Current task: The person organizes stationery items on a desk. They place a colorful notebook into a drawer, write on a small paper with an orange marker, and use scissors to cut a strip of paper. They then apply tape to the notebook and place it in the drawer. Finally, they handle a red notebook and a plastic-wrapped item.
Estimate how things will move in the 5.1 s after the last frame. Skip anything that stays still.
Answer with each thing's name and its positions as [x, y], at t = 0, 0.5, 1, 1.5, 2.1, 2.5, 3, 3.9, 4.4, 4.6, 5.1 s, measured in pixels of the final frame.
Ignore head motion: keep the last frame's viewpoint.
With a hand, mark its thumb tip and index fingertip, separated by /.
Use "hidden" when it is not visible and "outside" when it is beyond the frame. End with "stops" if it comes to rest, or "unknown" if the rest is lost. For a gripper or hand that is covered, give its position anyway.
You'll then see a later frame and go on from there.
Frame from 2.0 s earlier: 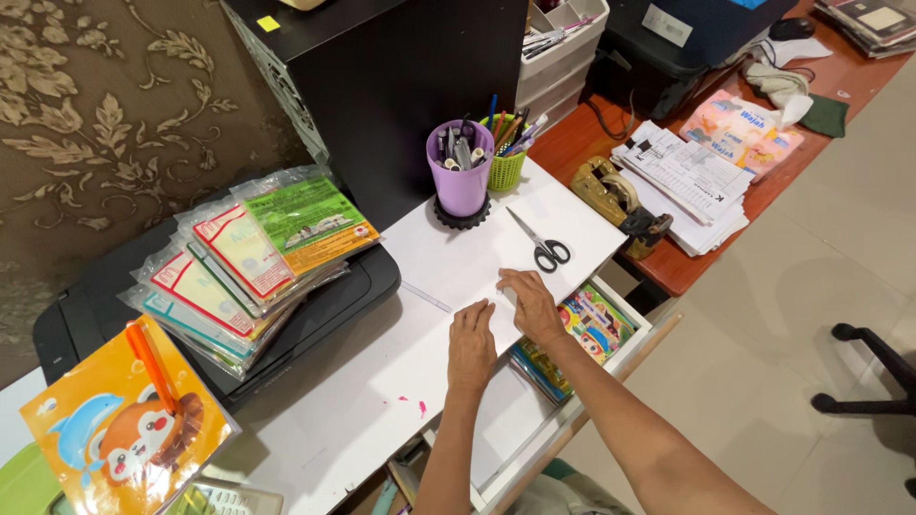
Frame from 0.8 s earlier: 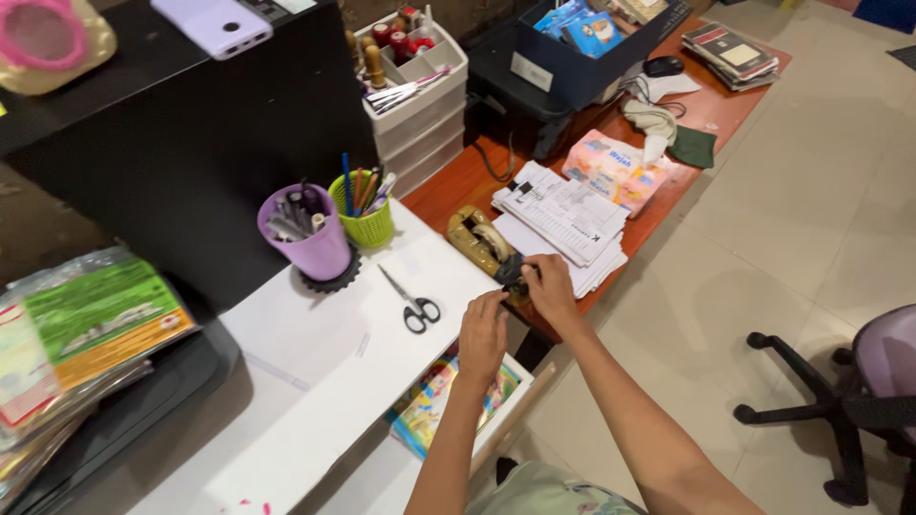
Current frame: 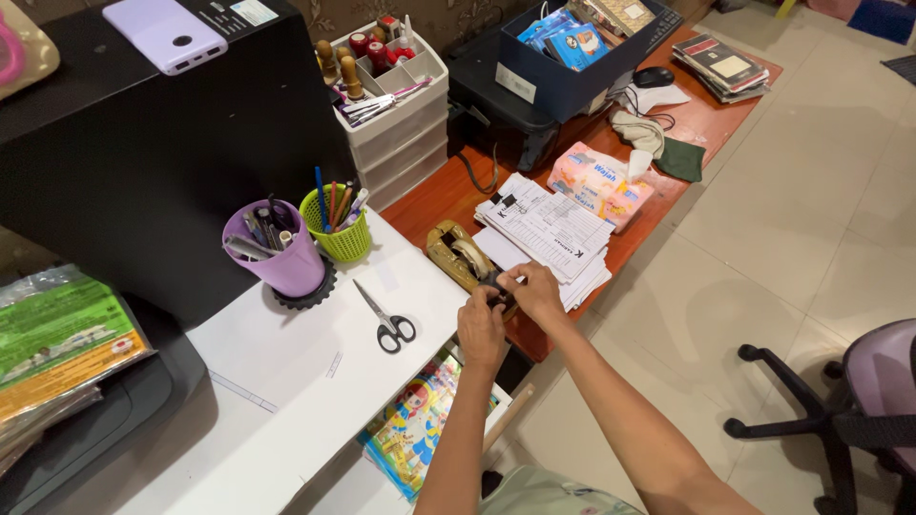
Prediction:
piece of clear tape: hidden [511, 293] [513, 294] [512, 292] [486, 314] [433, 330] [346, 348] [334, 361] stops
left hand: [501, 305]/[493, 293] [501, 307]/[498, 291] [499, 308]/[507, 288] [499, 318]/[506, 289] [476, 323]/[481, 315] [421, 330]/[420, 333] [336, 354]/[335, 354] [320, 365]/[315, 368] [316, 366]/[313, 369] [321, 369]/[317, 371] [312, 375]/[310, 377]
right hand: [501, 279]/[508, 281] [519, 295]/[521, 301] [517, 298]/[518, 302] [520, 296]/[520, 297] [504, 322]/[498, 311] [442, 342]/[443, 309] [357, 352]/[361, 348] [341, 366]/[360, 350] [343, 366]/[357, 352] [351, 364]/[363, 352] [361, 371]/[354, 355]

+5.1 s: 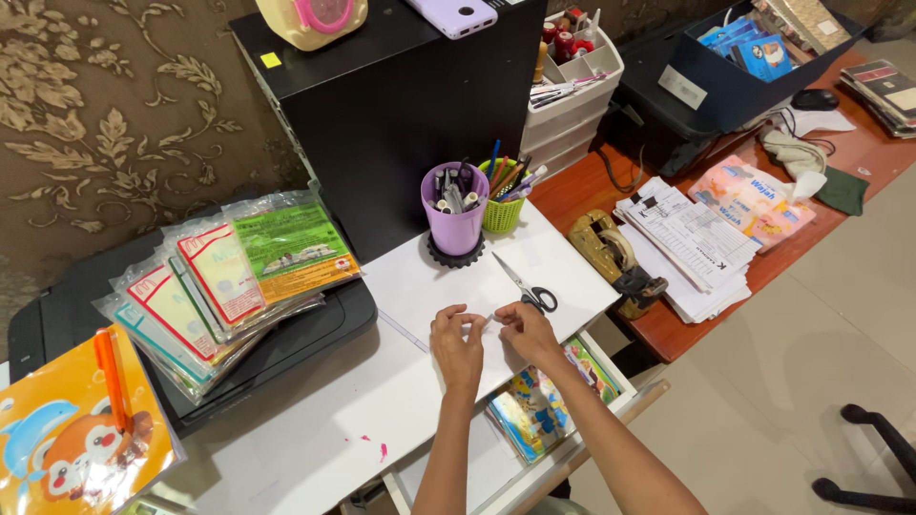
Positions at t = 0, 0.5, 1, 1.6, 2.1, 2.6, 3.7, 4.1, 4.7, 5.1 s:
small white paper label: [490, 318] [462, 330] [403, 366] [278, 415] [100, 466] outside [23, 375] [26, 377] [39, 372] [32, 375]
piece of clear tape: [490, 318] [462, 330] [403, 366] [278, 415] [99, 466] outside [23, 375] [26, 377] [39, 372] [32, 375]
left hand: [480, 322]/[476, 324] [455, 327]/[451, 328] [391, 365]/[384, 365] [260, 421]/[248, 422] [42, 472]/[60, 469] outside [7, 379]/[5, 373] [14, 373]/[10, 370] [45, 369]/[14, 342] [37, 357]/[18, 348]
right hand: [505, 330]/[501, 315] [478, 332]/[476, 332] [422, 362]/[423, 364] [302, 413]/[308, 421] [140, 459]/[147, 462] [40, 435]/[35, 425] [39, 407]/[46, 383] [34, 421]/[40, 395] [36, 424]/[31, 383] [15, 426]/[21, 395]

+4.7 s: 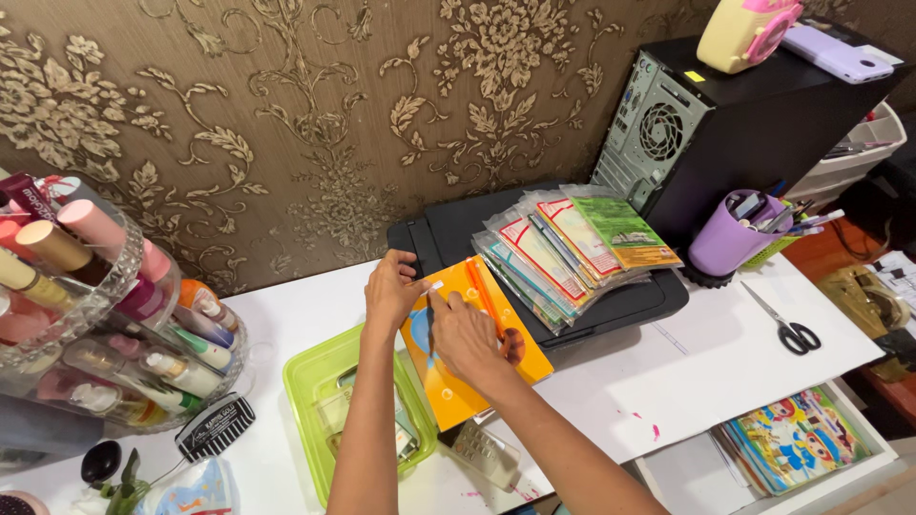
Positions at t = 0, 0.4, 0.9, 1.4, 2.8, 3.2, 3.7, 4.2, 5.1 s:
orange cartoon notebook: [468, 342] [468, 342] [468, 342] [462, 343] [472, 354] [593, 338] [772, 387] [834, 465] [781, 438]
small white paper label: [434, 286] [431, 287] [435, 285] [431, 289] [436, 280] [575, 259] [791, 322] [872, 434] hidden
left hand: [427, 286]/[410, 261] [423, 275]/[411, 266] [432, 277]/[413, 267] [402, 292]/[384, 282] [433, 333]/[409, 308] [570, 317]/[557, 298] [752, 388]/[736, 351] [803, 469]/[769, 427] [729, 438]/[705, 426]
right hand: [440, 322]/[436, 292] [434, 319]/[432, 298] [435, 318]/[436, 293] [471, 316]/[466, 302] [506, 320]/[504, 307] [638, 320]/[634, 306] [827, 401]/[828, 392] [898, 490]/[913, 500] [803, 449]/[821, 424]

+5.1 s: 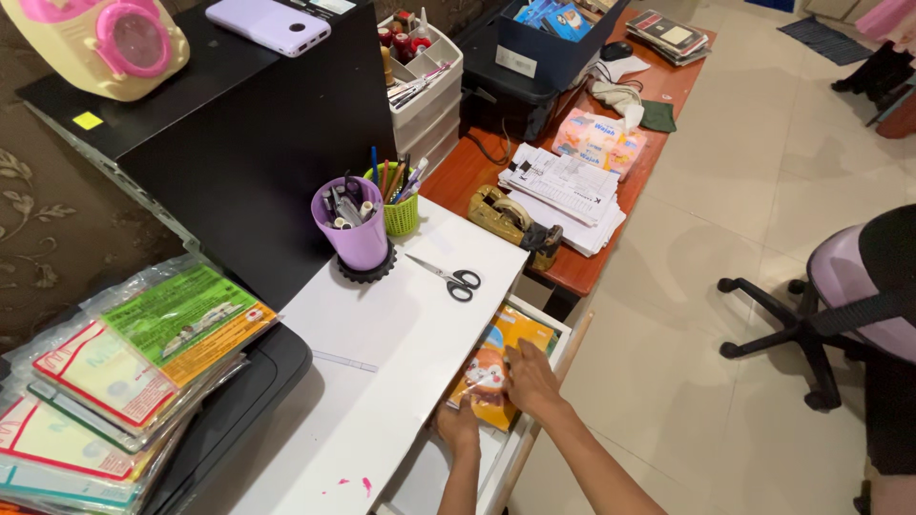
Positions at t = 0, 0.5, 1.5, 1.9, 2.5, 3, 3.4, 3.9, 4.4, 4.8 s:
long white paper strip: [345, 360] [345, 360] [345, 360] [345, 360] [345, 360] [345, 360] [345, 377] [353, 427] [387, 431] [411, 429]
left hand: [468, 395]/[451, 392] [503, 408]/[447, 392] [511, 415]/[446, 398] [512, 422]/[445, 400] [473, 402]/[458, 387] [386, 413]/[384, 400] [361, 445]/[358, 432] [376, 450]/[372, 420] [388, 457]/[384, 432] [392, 440]/[395, 427]
right hand: [507, 380]/[511, 346] [507, 411]/[509, 348] [510, 411]/[512, 346] [510, 408]/[513, 349] [479, 384]/[494, 381] [419, 379]/[416, 372] [364, 401]/[356, 390] [424, 440]/[389, 419] [432, 445]/[414, 437] [430, 439]/[416, 433]

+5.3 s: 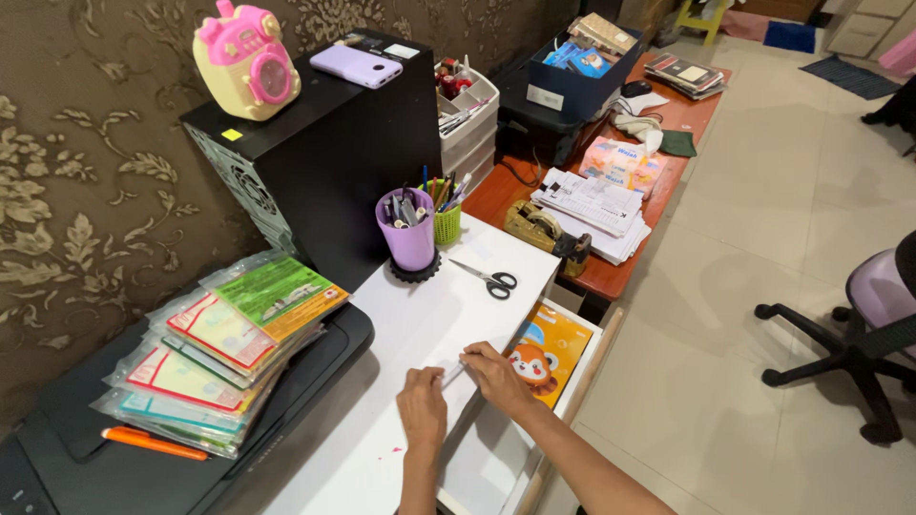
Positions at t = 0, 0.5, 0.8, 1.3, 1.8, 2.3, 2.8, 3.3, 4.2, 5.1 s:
red and white block notebook: hidden hidden hidden hidden hidden hidden hidden hidden [711, 80] [652, 92]
left hand: [435, 378]/[439, 373] [480, 340]/[478, 321] [588, 306]/[584, 291] [672, 276]/[665, 256] [692, 221]/[684, 202] [703, 160]/[697, 145] [701, 125]/[694, 112] [705, 97]/[698, 88] [668, 109]/[662, 105] [670, 95]/[658, 104]
right hand: [472, 366]/[461, 355] [533, 334]/[520, 320] [604, 310]/[594, 302] [691, 281]/[679, 275] [710, 231]/[699, 227] [711, 169]/[703, 166] [716, 129]/[708, 127] [715, 106]/[710, 104] [683, 101]/[689, 81] [696, 80]/[694, 74]

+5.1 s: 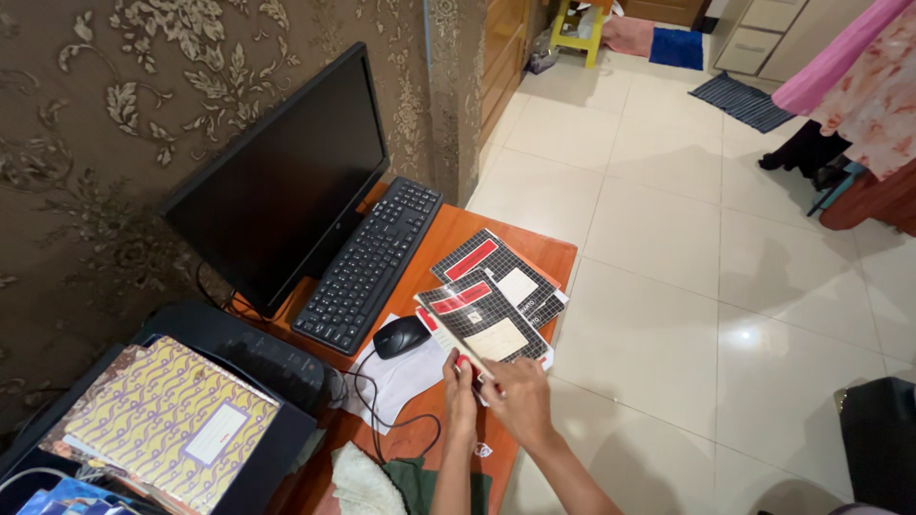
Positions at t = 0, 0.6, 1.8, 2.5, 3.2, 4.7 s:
black grid notebook with red label: [481, 323] [483, 328] [476, 325] [467, 336] [497, 309] [509, 387]
red and white block notebook: [441, 332] [507, 395] [505, 375] [491, 392] [460, 381] outside
left hand: [463, 360]/[456, 350] [487, 370]/[456, 349] [461, 367]/[440, 345] [452, 371]/[434, 355] [441, 398]/[420, 379] outside
right hand: [488, 380]/[484, 362] [515, 347]/[515, 343] [542, 303]/[542, 289] [509, 343]/[521, 339] [538, 314]/[544, 311] [472, 498]/[460, 481]

